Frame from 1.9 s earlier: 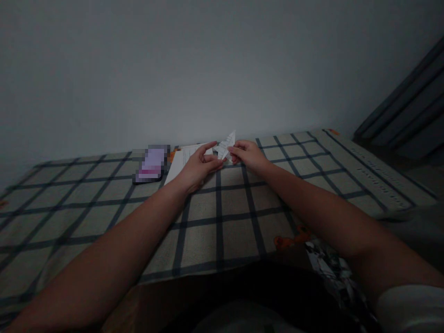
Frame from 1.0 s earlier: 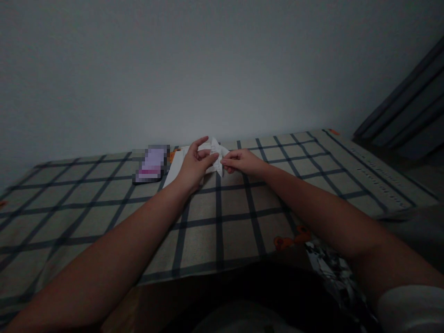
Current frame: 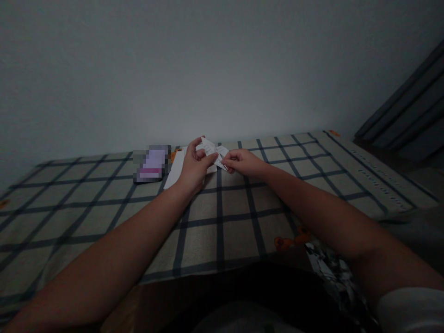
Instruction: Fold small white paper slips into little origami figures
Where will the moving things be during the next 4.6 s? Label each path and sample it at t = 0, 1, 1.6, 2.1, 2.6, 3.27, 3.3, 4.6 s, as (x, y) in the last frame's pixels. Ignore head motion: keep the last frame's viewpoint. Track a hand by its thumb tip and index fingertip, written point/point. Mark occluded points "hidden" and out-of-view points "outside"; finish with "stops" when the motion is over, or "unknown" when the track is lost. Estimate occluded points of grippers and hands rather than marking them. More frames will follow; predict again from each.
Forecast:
left hand: (218, 155)/(204, 138) (225, 164)/(214, 141) (224, 163)/(215, 141) (222, 160)/(210, 140) (221, 161)/(208, 141) (220, 159)/(208, 139) stops

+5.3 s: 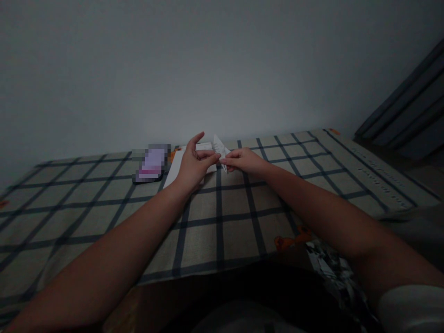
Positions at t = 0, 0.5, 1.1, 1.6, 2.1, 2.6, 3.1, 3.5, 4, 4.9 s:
small white folded paper figure: (220, 151) (219, 150) (218, 150) (216, 150) (218, 149) (223, 154) (221, 159) (221, 159) (220, 157) (218, 169)
left hand: (220, 158)/(204, 134) (219, 155)/(202, 134) (217, 153)/(200, 134) (215, 152)/(198, 134) (217, 154)/(202, 136) (222, 156)/(217, 147) (219, 154)/(212, 174) (220, 154)/(214, 172) (218, 154)/(215, 172) (220, 154)/(212, 176)

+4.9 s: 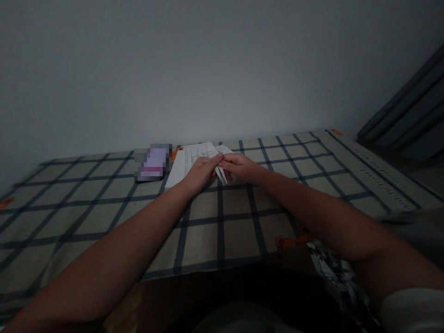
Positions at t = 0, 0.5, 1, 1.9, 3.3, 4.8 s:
small white folded paper figure: (220, 168) (215, 161) (214, 158) (222, 153) stops
left hand: (221, 154)/(213, 176) (217, 149)/(212, 171) (214, 147)/(211, 170) (222, 152)/(220, 157) (223, 154)/(222, 153) (224, 157)/(219, 147)
right hand: (218, 164)/(223, 173) (216, 166)/(226, 176) (216, 167)/(225, 178) (224, 151)/(226, 155) (225, 154)/(223, 157) (224, 154)/(225, 153)

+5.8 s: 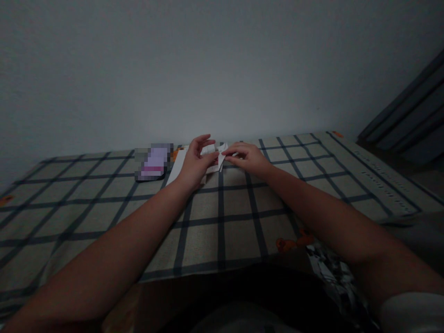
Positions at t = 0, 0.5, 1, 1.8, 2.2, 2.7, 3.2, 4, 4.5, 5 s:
left hand: (220, 155)/(210, 138) (223, 158)/(216, 140) (224, 155)/(215, 149) (225, 157)/(223, 167) (220, 156)/(220, 167) (222, 158)/(221, 171) (221, 160)/(221, 170) (223, 159)/(223, 168) (221, 155)/(223, 166) (221, 154)/(218, 164)
right hand: (227, 159)/(222, 157) (227, 157)/(224, 154) (226, 154)/(226, 156) (225, 157)/(228, 152) (224, 155)/(229, 147) (223, 162)/(228, 164) (227, 167)/(224, 164) (222, 157)/(226, 160) (227, 151)/(229, 160) (226, 151)/(226, 156)

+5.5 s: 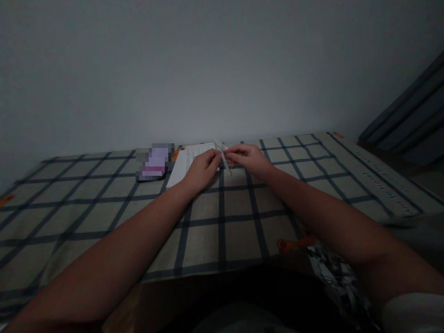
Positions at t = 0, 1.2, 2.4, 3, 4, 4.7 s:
left hand: (222, 156)/(222, 165) (220, 159)/(220, 165) (220, 158)/(219, 165) (221, 154)/(218, 155) stops

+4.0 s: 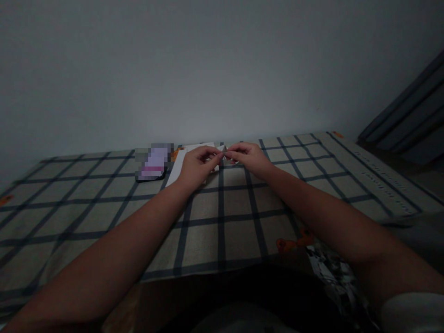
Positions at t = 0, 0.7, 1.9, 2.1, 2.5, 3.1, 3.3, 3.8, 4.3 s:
left hand: (223, 156)/(221, 155) (224, 155)/(220, 153) (224, 159)/(219, 152) (224, 158)/(218, 150) (224, 159)/(213, 147) (222, 158)/(208, 141) (221, 155)/(206, 138) (218, 151)/(207, 133) (223, 157)/(210, 133)
right hand: (225, 155)/(226, 154) (225, 154)/(228, 154) (226, 157)/(227, 158) (224, 158)/(225, 158) (227, 159)/(229, 159) (227, 160)/(227, 164) (224, 160)/(223, 161) (228, 152)/(228, 153) (226, 155)/(225, 159)

